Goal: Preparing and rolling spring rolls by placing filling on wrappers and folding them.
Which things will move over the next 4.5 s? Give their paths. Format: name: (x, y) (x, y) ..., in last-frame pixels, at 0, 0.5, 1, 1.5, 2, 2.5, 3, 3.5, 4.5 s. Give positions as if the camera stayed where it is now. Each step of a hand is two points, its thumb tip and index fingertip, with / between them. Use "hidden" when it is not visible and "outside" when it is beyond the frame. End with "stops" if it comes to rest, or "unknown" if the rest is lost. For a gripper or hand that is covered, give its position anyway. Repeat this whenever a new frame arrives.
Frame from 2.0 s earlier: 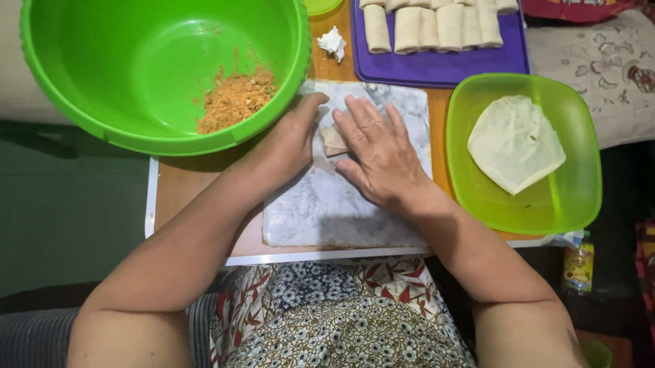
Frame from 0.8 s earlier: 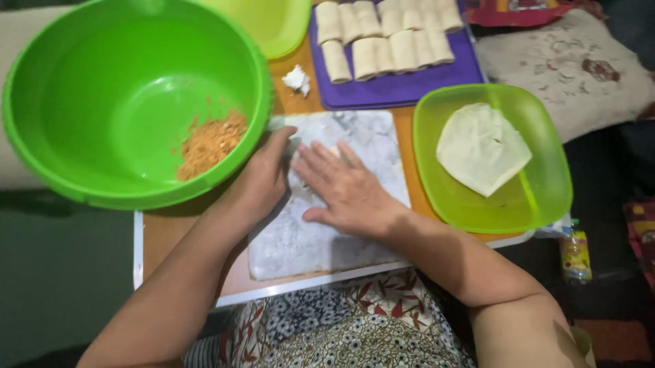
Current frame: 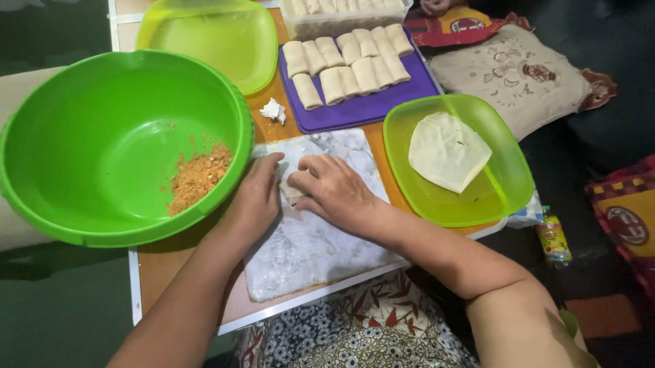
pale spring roll: (296, 189) (277, 179) (324, 98) (424, 64) (412, 61) (412, 63) (411, 70) stops
pale spring roll: (296, 58) (296, 58) (296, 58) (296, 58) (296, 58) (296, 58) (296, 58) (294, 51) (310, 154)
left hand: (273, 178)/(280, 155) (273, 177)/(278, 153) (276, 176)/(274, 144) (279, 176)/(275, 138) (280, 178)/(273, 138) (279, 179)/(270, 137) (283, 178)/(282, 139) (284, 176)/(282, 137) (273, 179)/(269, 142)
right hand: (298, 212)/(291, 182) (283, 166)/(281, 154) (332, 112)/(337, 91) (418, 59)/(429, 55) (406, 57)/(415, 57) (404, 62)/(423, 56) (360, 37)/(359, 33) (280, 63)/(305, 28) (308, 158)/(304, 128)

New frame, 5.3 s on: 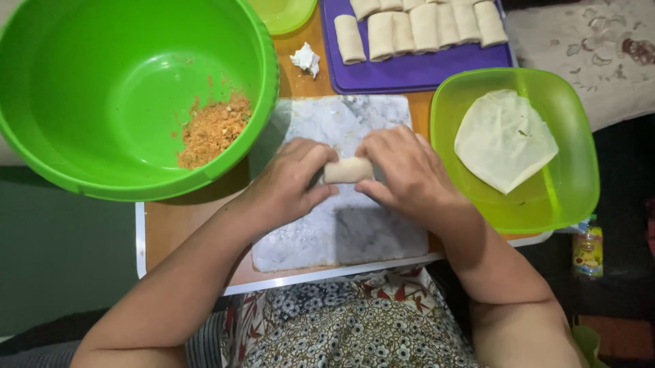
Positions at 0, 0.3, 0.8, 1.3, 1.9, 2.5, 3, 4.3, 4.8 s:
pale spring roll: (348, 171) (347, 171) (345, 172) (345, 172) (347, 175) (355, 177) (364, 177) (370, 189) (374, 200)
left hand: (335, 188)/(333, 158) (334, 199)/(332, 176) (331, 197)/(332, 179) (334, 193)/(333, 178) (332, 198)/(332, 183) (338, 174)/(335, 171) (344, 182)/(339, 178) (340, 209)/(351, 186) (339, 209)/(350, 192)
right hand: (359, 188)/(362, 155) (366, 191)/(362, 168) (362, 192)/(362, 180) (359, 190)/(362, 181) (359, 179)/(364, 173) (359, 163)/(357, 149) (370, 192)/(370, 171) (369, 203)/(362, 194) (370, 218)/(364, 202)

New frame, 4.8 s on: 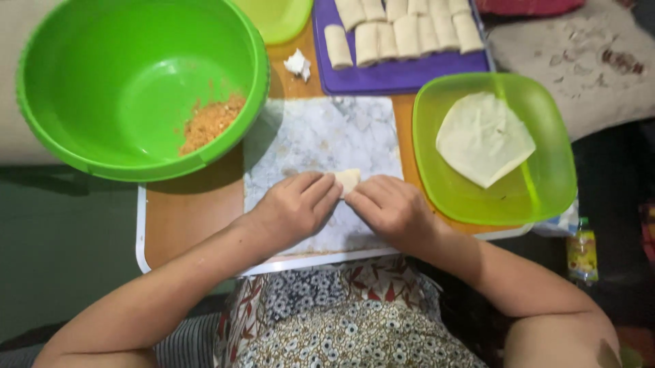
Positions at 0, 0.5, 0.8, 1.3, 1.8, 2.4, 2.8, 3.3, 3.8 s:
pale spring roll: (347, 182) (331, 185) (327, 176) (322, 175) (322, 177) (323, 177) (320, 169) stops
left hand: (327, 202)/(336, 184) (325, 187)/(330, 174) (319, 180)/(321, 166) (316, 176)/(317, 160) (314, 171)/(317, 160) (314, 170)/(318, 157) (309, 164)/(316, 139) (311, 165)/(312, 140) (312, 174)/(307, 126)
right hand: (357, 210)/(350, 194) (335, 201)/(332, 174) (337, 184)/(329, 166) (329, 176)/(331, 158) (332, 172)/(328, 158) (331, 173)/(327, 156) (333, 169)/(332, 153) (333, 165)/(328, 146) (326, 165)/(313, 141)

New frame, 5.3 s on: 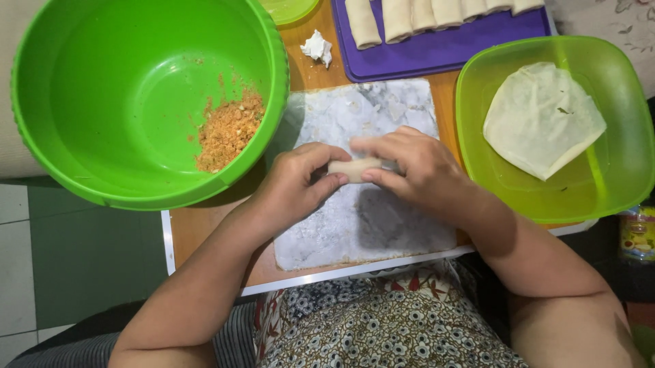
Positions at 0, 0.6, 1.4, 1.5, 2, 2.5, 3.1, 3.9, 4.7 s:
pale spring roll: (355, 170) (354, 157) (358, 156) (358, 165) (340, 161) (336, 162) (351, 156) (358, 151) (356, 150)
left hand: (346, 181)/(346, 159) (343, 176)/(344, 151) (345, 168)/(345, 137) (342, 165)/(342, 142) (329, 154)/(330, 138) (311, 148)/(323, 127) (330, 165)/(339, 151) (337, 175)/(347, 151) (336, 173)/(344, 149)
right hand: (364, 177)/(357, 150) (365, 174)/(358, 149) (371, 153)/(366, 122) (368, 151)/(365, 120) (343, 196)/(334, 135) (337, 205)/(327, 144) (354, 186)/(354, 118) (374, 154)/(378, 145) (372, 157)/(379, 150)

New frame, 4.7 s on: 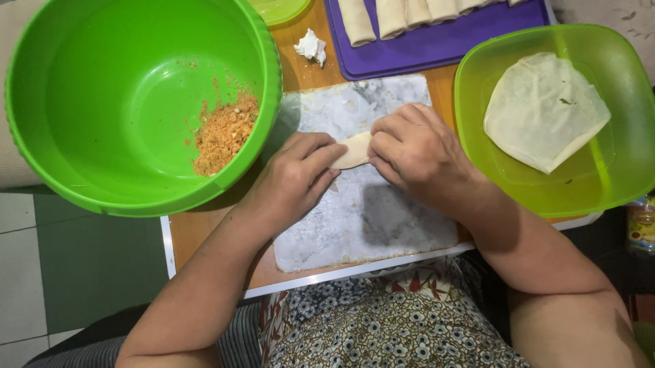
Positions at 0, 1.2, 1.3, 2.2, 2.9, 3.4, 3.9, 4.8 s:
left hand: (335, 173)/(342, 150) (339, 167)/(347, 142) (340, 166)/(349, 143) (342, 165)/(350, 143) (341, 168)/(353, 151) (345, 161)/(348, 142) stops

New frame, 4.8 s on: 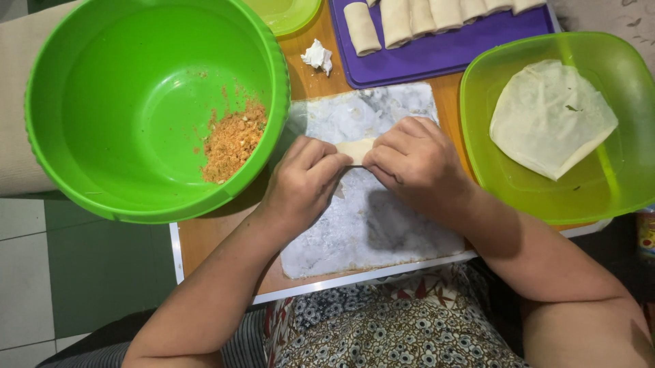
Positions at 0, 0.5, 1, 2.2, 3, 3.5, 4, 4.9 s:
pale spring roll: (355, 152) (358, 152) (353, 158) (357, 167) (345, 172) (340, 171) (327, 175) (347, 168)
left hand: (347, 170)/(347, 160) (344, 167)/(344, 159) (340, 165)/(345, 152) (339, 166)/(341, 159) (334, 163)/(335, 158) (322, 149)/(327, 128) (312, 143)/(321, 122) (315, 138)/(327, 125)
right hand: (366, 164)/(374, 162) (369, 173)/(371, 164) (372, 161)/(370, 156) (372, 161)/(366, 145) (347, 190)/(344, 145) (343, 193)/(335, 149) (330, 222)/(320, 158) (348, 189)/(348, 147)

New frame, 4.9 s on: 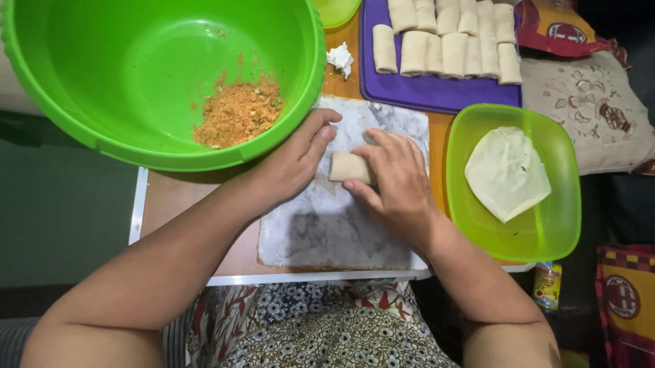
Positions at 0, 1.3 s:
pale spring roll: (351, 168) (401, 13)
left hand: (329, 131)/(339, 124) (333, 162)/(347, 127)
right hand: (345, 188)/(358, 149) (395, 21)/outside

